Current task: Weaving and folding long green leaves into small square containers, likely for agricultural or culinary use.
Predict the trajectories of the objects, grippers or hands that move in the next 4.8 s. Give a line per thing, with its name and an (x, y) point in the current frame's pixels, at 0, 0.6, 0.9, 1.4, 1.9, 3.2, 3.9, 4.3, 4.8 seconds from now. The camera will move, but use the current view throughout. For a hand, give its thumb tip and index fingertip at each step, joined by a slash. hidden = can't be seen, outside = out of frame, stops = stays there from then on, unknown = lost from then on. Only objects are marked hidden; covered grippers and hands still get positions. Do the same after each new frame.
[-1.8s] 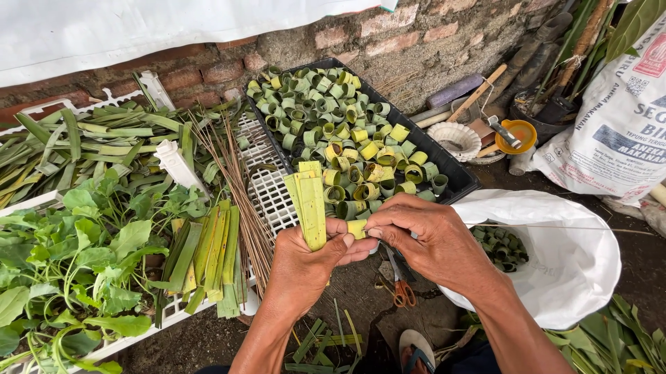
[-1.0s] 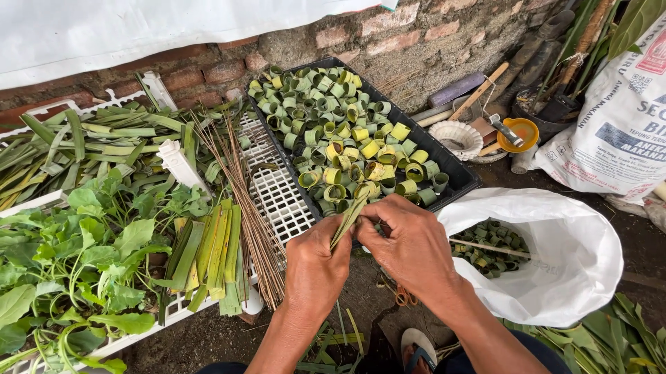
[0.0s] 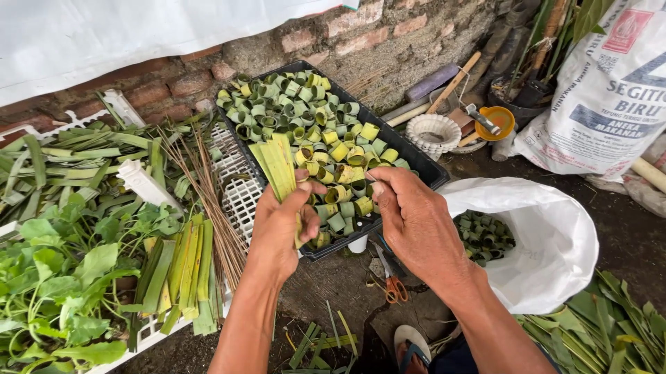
bundle of leaf strips: (280, 177) (294, 220) (296, 216) (295, 220) (300, 222) (306, 228) (279, 215) (296, 230) (289, 215)
thin palm rib stick: (460, 226) (455, 234) (453, 238) (461, 242) (459, 237) (460, 245) (375, 221) (377, 222) (444, 248)
yellow-green leaf strip: hidden (335, 228) (331, 226) (336, 233) (336, 238) (345, 240) (330, 228) stops
left hand: (304, 183)/(306, 173) (336, 233)/(336, 225) (339, 235)/(335, 230) (337, 233)/(337, 234) (342, 238)/(337, 240) (350, 248)/(340, 250) (317, 230)/(311, 218) (322, 239)/(330, 214) (334, 237)/(331, 235)
right hand: (381, 184)/(369, 168) (357, 212)/(346, 181) (352, 211)/(341, 189) (361, 207)/(353, 191) (359, 211)/(349, 194) (361, 212)/(352, 196) (342, 232)/(334, 220) (340, 229)/(335, 220) (343, 232)/(338, 215)

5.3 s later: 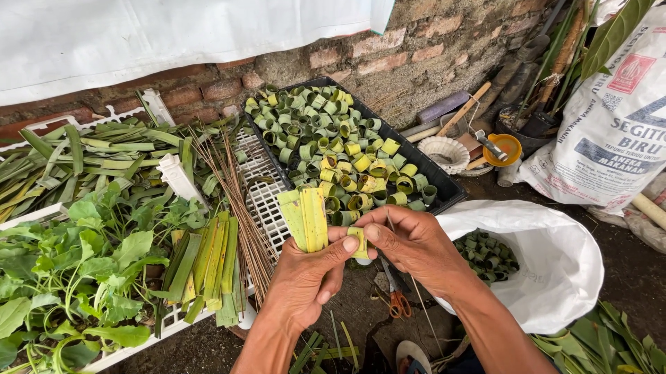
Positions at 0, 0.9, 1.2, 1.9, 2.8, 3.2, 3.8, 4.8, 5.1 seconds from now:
bundle of leaf strips: (308, 222) (305, 235) (311, 245) (296, 209) (320, 217) (369, 229) (344, 203) (319, 212) (318, 217)
thin palm rib stick: (412, 278) (437, 274) (446, 273) (471, 238) (484, 213) (477, 247) (508, 252) (479, 249) (470, 247)
yellow-green leaf strip: (357, 242) (335, 211) (322, 210) (347, 209) (364, 224) (363, 213) hidden hidden hidden
left hand: (350, 241)/(351, 237) (336, 227)/(329, 213) (325, 237)/(322, 215) (343, 222)/(340, 207) (357, 237)/(359, 230) (361, 229)/(364, 215) (362, 210)/(369, 209) (338, 224)/(340, 214) (353, 235)/(351, 232)
right hand: (367, 233)/(358, 230) (356, 239)/(346, 220) (344, 233)/(330, 218) (372, 227)/(363, 210) (378, 231)/(371, 226) (374, 224)/(367, 220) (389, 214)/(384, 209) (374, 203)/(373, 176) (371, 216)/(368, 182)

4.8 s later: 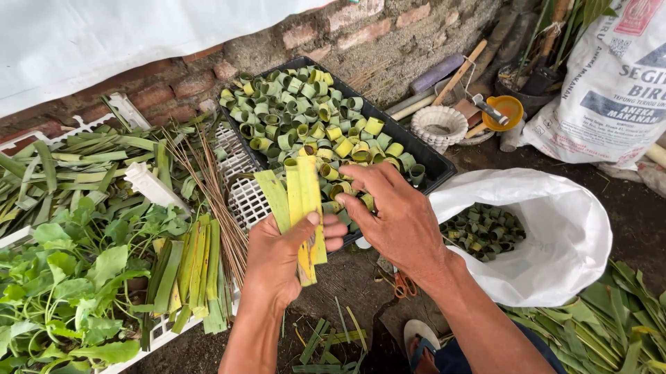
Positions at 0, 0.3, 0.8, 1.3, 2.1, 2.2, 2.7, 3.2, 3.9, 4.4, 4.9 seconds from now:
bundle of leaf strips: (295, 208) (293, 213) (287, 208) (288, 216) (283, 218) (283, 219) (257, 214) (296, 224) (279, 227) (281, 227) (334, 222)
thin palm rib stick: (460, 232) (449, 232) (429, 256) (412, 277) (441, 236) (439, 238) (437, 247) (436, 255) (450, 224) (460, 201) (454, 239)
yellow-green leaf strip: hidden (323, 216) (339, 206) (333, 219) (328, 227) (328, 227) (309, 213) (312, 213) (327, 224) (328, 227) hidden
left hand: (315, 218)/(318, 207) (329, 228)/(330, 225) (316, 218)/(329, 221) (320, 225)/(323, 201) (326, 232)/(323, 234) (328, 232)/(325, 231) (305, 217)/(301, 213) (320, 225)/(322, 219) (322, 237)/(325, 227) (323, 240)/(323, 232) (328, 226)/(333, 217)
right hand: (346, 194)/(341, 166) (345, 208)/(336, 173) (349, 202)/(340, 185) (341, 221)/(334, 202) (338, 228)/(333, 219) (337, 229)/(333, 217) (336, 232)/(317, 212) (338, 234)/(325, 220) (350, 230)/(338, 224) (344, 234)/(336, 230) (341, 213)/(334, 213)

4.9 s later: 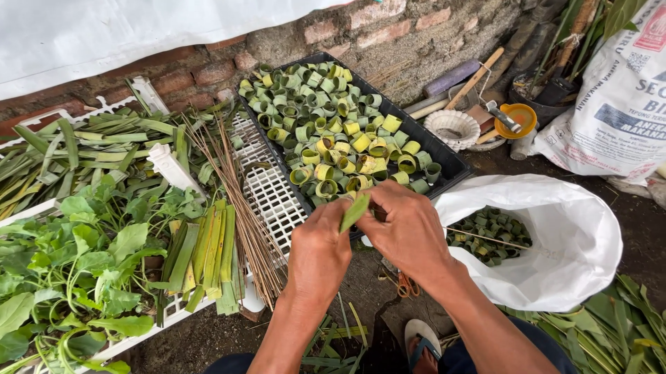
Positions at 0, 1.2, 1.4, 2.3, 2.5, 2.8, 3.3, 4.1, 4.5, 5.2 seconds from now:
bundle of leaf strips: (354, 212) (282, 145) (284, 173) (319, 204) (310, 203) (305, 202) (317, 209) (308, 204) (283, 199) (294, 213)
thin palm rib stick: (473, 236) (497, 259) (486, 271) (472, 223) hidden hidden hidden (469, 226) (460, 238) (443, 264)
yellow leaf strip: hidden hidden hidden (354, 211) (360, 210) (366, 200) (353, 216) (349, 218) (330, 202) (325, 190)
left hand: (347, 216)/(353, 208) (311, 140)/(313, 138) (303, 171)/(305, 149) (353, 217)/(359, 211) (357, 222)/(354, 220) (337, 214)/(348, 220) (344, 219)/(350, 197) (349, 223)/(348, 224) (327, 204)/(326, 197) (323, 205)/(317, 192)
right hand: (361, 204)/(355, 203) (402, 180)/(394, 174) (380, 185)/(383, 162) (377, 196)/(368, 174) (386, 191)/(375, 164) (378, 196)/(368, 174) (360, 221)/(354, 201) (359, 221)/(354, 207) (363, 221)/(343, 195) (344, 220)/(333, 201)

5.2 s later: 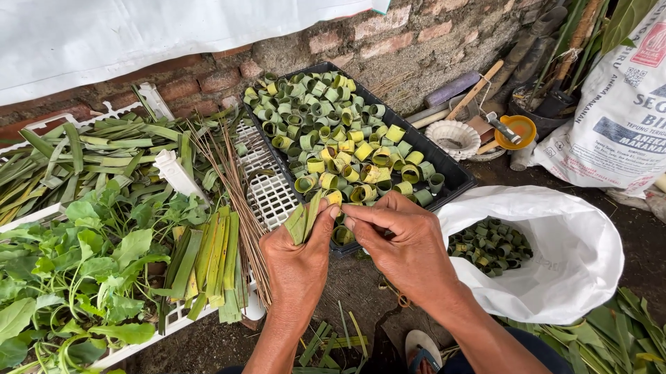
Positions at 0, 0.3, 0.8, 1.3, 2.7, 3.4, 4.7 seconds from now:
bundle of leaf strips: (302, 221) (298, 222) (276, 212) (306, 232) (322, 184) (296, 193) (315, 217)
thin palm rib stick: (454, 275) (447, 286) (476, 240) (489, 217) hidden (481, 249) (399, 218)
yellow leaf strip: (333, 198) (328, 196) (331, 208) (353, 234) hidden hidden hidden
yellow-green leaf strip: hidden hidden hidden hidden hidden (318, 199) (356, 224)
left hand: (331, 214)/(325, 201) (328, 212)/(322, 199) (329, 219)/(327, 208) (348, 241)/(345, 236) (350, 177)/(339, 167) (319, 198)/(325, 176) (346, 232)/(345, 198)
right hand: (353, 229)/(342, 209) (346, 223)/(334, 203) (357, 231)/(351, 219) (376, 240)/(361, 234) (411, 174)/(401, 165) (360, 260)/(346, 260) (363, 230)/(358, 207)

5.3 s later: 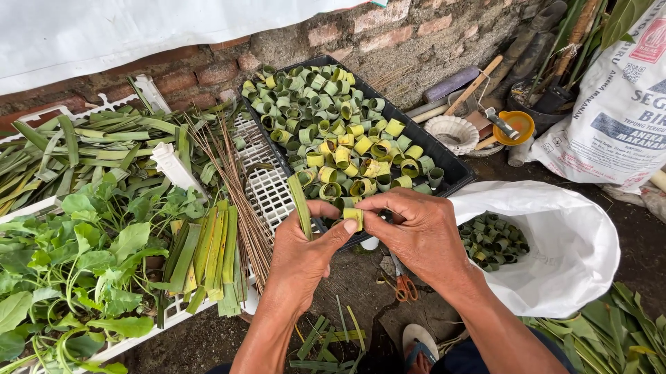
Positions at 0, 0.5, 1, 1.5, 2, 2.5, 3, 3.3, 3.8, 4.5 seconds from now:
bundle of leaf strips: (301, 206) (286, 202) (293, 209) (319, 217) (303, 209) (306, 210) (313, 208) (295, 198) (286, 121) (322, 199)
thin palm rib stick: hidden hidden (481, 281) (486, 246) (490, 212) (465, 184) (452, 214) (477, 234) (502, 245) hidden
yellow-green leaf strip: (353, 218) (338, 211) (337, 208) (341, 200) (351, 217) (353, 219) (343, 205) (339, 198) hidden hidden
left hand: (353, 225)/(338, 218) (333, 212)/(334, 207) (336, 221)/(334, 206) (341, 214)/(349, 219) (343, 232)/(346, 222) (345, 232)/(348, 225) (340, 224)/(346, 220) (332, 213)/(334, 201) (320, 141)/(304, 128) (337, 204)/(338, 191)
right hand: (364, 220)/(359, 206) (372, 219)/(351, 192) (357, 229)/(346, 214) (355, 221)/(346, 212) (379, 226)/(364, 220) (372, 222)/(364, 219) (358, 218)/(356, 215) (361, 211)/(354, 208) (411, 186)/(397, 184) (380, 199)/(380, 176)

